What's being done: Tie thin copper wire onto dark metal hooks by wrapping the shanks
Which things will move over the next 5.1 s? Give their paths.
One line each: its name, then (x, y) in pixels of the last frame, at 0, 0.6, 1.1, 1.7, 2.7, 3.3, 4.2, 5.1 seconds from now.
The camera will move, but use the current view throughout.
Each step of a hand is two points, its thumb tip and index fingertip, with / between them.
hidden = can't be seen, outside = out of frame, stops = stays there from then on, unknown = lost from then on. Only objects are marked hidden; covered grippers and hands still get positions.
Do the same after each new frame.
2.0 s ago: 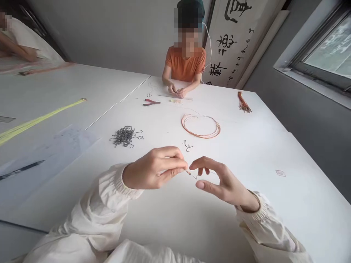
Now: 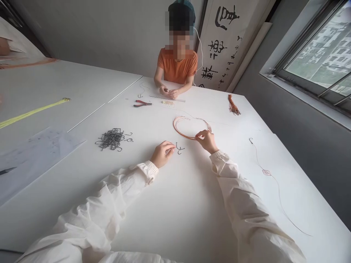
thin copper wire strand: hidden hidden (173, 126) (164, 122) (174, 149) (167, 140) (175, 152) (173, 155)
dark metal hook: (178, 145) (178, 145) (178, 145) (178, 145) (178, 145) (173, 144) (179, 151) (178, 153)
left hand: (174, 149)/(177, 148) (175, 149)/(177, 149) (175, 139)/(176, 128) (154, 113)/(155, 113) (174, 153)/(174, 158) (169, 140)/(169, 143) (178, 154)/(180, 157) (180, 151)/(181, 156)
right hand: (196, 135)/(199, 135) (178, 133)/(181, 133) (184, 130)/(183, 132) (210, 146)/(207, 147) (184, 147)/(181, 146) (176, 141)/(178, 143) (189, 150)/(184, 153) (185, 156)/(181, 149)

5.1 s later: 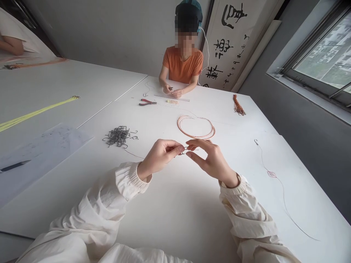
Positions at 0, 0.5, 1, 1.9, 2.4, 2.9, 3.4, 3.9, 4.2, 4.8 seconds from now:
thin copper wire strand: (178, 153) (168, 169) (172, 168) (191, 174) (191, 162) (167, 161) (179, 171) (191, 165) (191, 164) (187, 164)
dark metal hook: (184, 150) (183, 159) (183, 159) (182, 148) (181, 140) (174, 128) (186, 159) (187, 158) stops
left hand: (186, 148)/(186, 154) (187, 157)/(186, 163) (187, 156)/(186, 162) (229, 231)/(231, 243) (181, 144)/(184, 150) (173, 133)/(178, 135) (189, 154)/(193, 160) (187, 159)/(186, 168) (187, 159)/(186, 167) (185, 157)/(186, 163)
right hand: (190, 154)/(187, 146) (190, 154)/(186, 158) (191, 156)/(186, 155) (180, 151)/(178, 156) (203, 142)/(200, 123) (190, 167)/(184, 136) (192, 157)/(191, 156) (196, 155)/(194, 157) stops

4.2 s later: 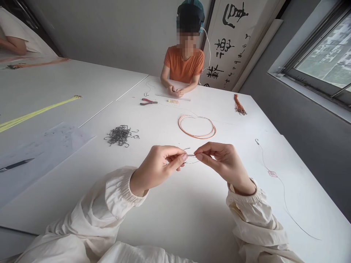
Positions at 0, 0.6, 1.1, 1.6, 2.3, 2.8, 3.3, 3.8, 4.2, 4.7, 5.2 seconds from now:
thin copper wire strand: (192, 163) (189, 163) (182, 168) (169, 178) (167, 181) (171, 180) (184, 172) (187, 176) (189, 152) (192, 153) (192, 162)
dark metal hook: (189, 156) (188, 155) (189, 156) (188, 159) (187, 160) (187, 162) (187, 162) (186, 158) (183, 148) (185, 153) (193, 166)
left hand: (188, 157)/(187, 165) (187, 155)/(188, 162) (187, 156)/(190, 161) (187, 162)/(191, 163) (186, 160)/(186, 169) (186, 162)/(186, 171) (187, 165)/(190, 170) (184, 158)/(185, 166) (182, 150)/(182, 157) (184, 154)/(185, 161) (190, 168)/(192, 175)
right hand: (197, 156)/(194, 156) (198, 156)/(195, 156) (200, 158)/(195, 159) (198, 160)/(193, 162) (193, 165)/(189, 160) (195, 163)/(189, 164) (196, 164)/(189, 166) (198, 156)/(196, 155) (193, 161)/(190, 161) (195, 165)/(192, 165) (194, 158)/(195, 160)

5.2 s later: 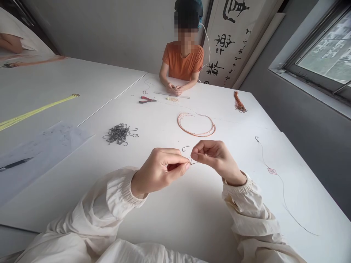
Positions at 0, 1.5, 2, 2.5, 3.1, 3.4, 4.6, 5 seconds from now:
thin copper wire strand: (190, 160) (182, 162) (180, 170) (178, 170) (185, 143) (188, 153) (182, 176) (180, 179)
dark metal hook: (191, 164) (184, 150) (185, 155) (183, 152) (184, 149) (187, 158) (187, 160) (184, 168)
left hand: (189, 165)/(190, 173) (182, 153)/(184, 158) (185, 157)/(188, 163) (183, 154)/(185, 162) (181, 151)/(183, 157) (186, 159)/(187, 167) (188, 161)/(189, 167) (188, 161)/(189, 172)
right hand: (192, 155)/(194, 158) (189, 153)/(188, 151) (191, 156)/(190, 158) (188, 152)/(189, 152) (188, 159)/(184, 159) (193, 156)/(192, 159) (191, 163)/(192, 162) (194, 164)/(193, 164)

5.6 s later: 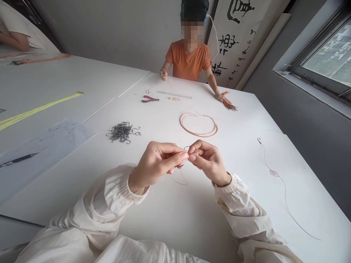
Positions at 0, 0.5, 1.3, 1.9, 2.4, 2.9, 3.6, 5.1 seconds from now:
thin copper wire strand: (183, 175) (183, 157) (191, 176) (191, 177) (191, 180) (186, 173) (196, 177) (197, 175)
dark metal hook: (184, 159) (183, 149) (186, 162) (186, 164) (185, 162) (181, 157) (190, 166) (190, 166)
left hand: (188, 156)/(189, 164) (185, 150)/(185, 157) (188, 159)/(190, 166) (189, 160)/(189, 169) (188, 159)/(189, 167) (184, 152)/(185, 159) (190, 163)/(191, 172) (191, 164)/(191, 172)
right hand: (190, 157)/(192, 156) (193, 159)/(190, 160) (195, 158)/(194, 158) (193, 160)/(197, 161) (192, 159)/(195, 159) (188, 156)/(189, 156) (194, 157)/(195, 159) (194, 157)/(195, 159)

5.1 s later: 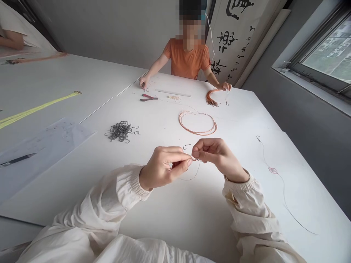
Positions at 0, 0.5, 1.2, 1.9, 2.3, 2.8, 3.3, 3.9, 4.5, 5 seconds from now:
thin copper wire strand: (196, 172) (185, 171) (185, 170) (195, 171) (188, 157) (190, 173) (183, 174) (181, 172) (199, 135) (209, 132)
dark metal hook: (190, 164) (184, 154) (182, 153) (188, 164) (186, 157) (187, 162) (183, 159) (177, 161) (175, 151) (175, 150)
left hand: (191, 162)/(191, 170) (186, 151)/(188, 157) (185, 150)/(186, 158) (189, 160)/(190, 167) (186, 154)/(187, 163) (187, 158)/(189, 165) (185, 149)/(183, 162) (188, 152)/(181, 165) (181, 146)/(181, 155) (177, 145)/(176, 154)
right hand: (193, 154)/(194, 157) (190, 149)/(191, 151) (191, 151)/(191, 151) (192, 154)/(194, 157) (195, 158)/(191, 162) (192, 156)/(194, 157) (191, 150)/(190, 152) (192, 152)/(190, 152) (231, 124)/(231, 129) (262, 118)/(260, 121)

